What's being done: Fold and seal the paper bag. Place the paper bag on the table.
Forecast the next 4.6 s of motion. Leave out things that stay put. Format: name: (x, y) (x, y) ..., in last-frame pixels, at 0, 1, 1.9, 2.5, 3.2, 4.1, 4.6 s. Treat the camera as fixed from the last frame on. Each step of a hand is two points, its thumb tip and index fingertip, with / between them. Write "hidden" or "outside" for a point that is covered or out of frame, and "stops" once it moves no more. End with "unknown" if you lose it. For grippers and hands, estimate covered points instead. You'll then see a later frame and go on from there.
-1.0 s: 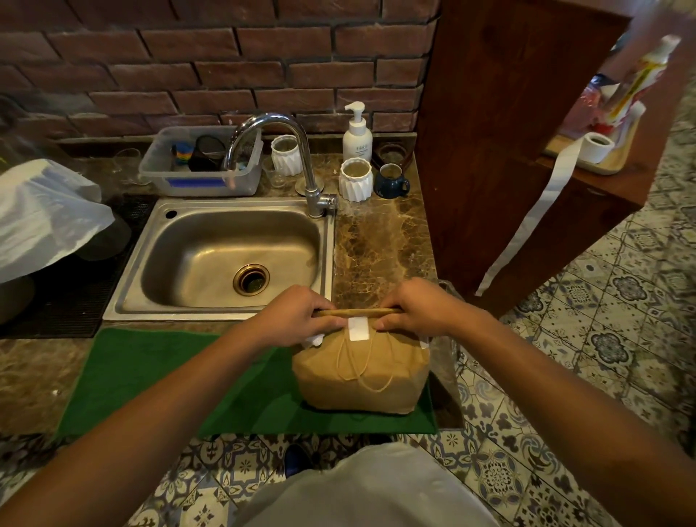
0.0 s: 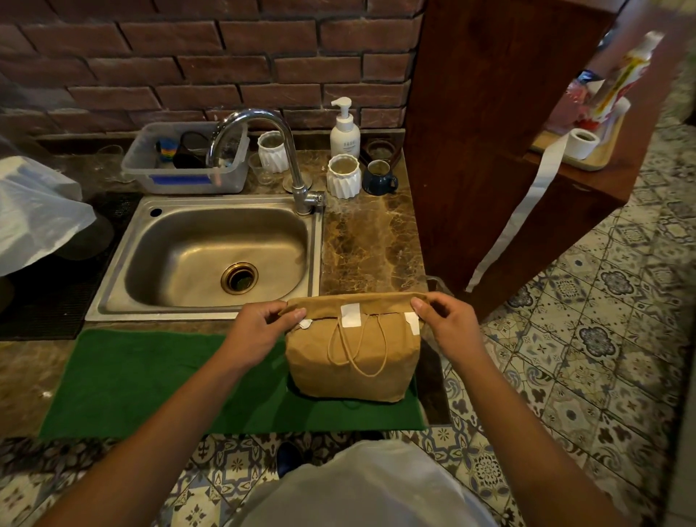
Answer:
brown paper bag: (352, 349) (432, 366) outside hidden hidden hidden hidden
left hand: (304, 312)/(307, 319) (394, 291)/(401, 288) outside unknown
right hand: (415, 301)/(409, 305) (540, 355)/(537, 347) unknown

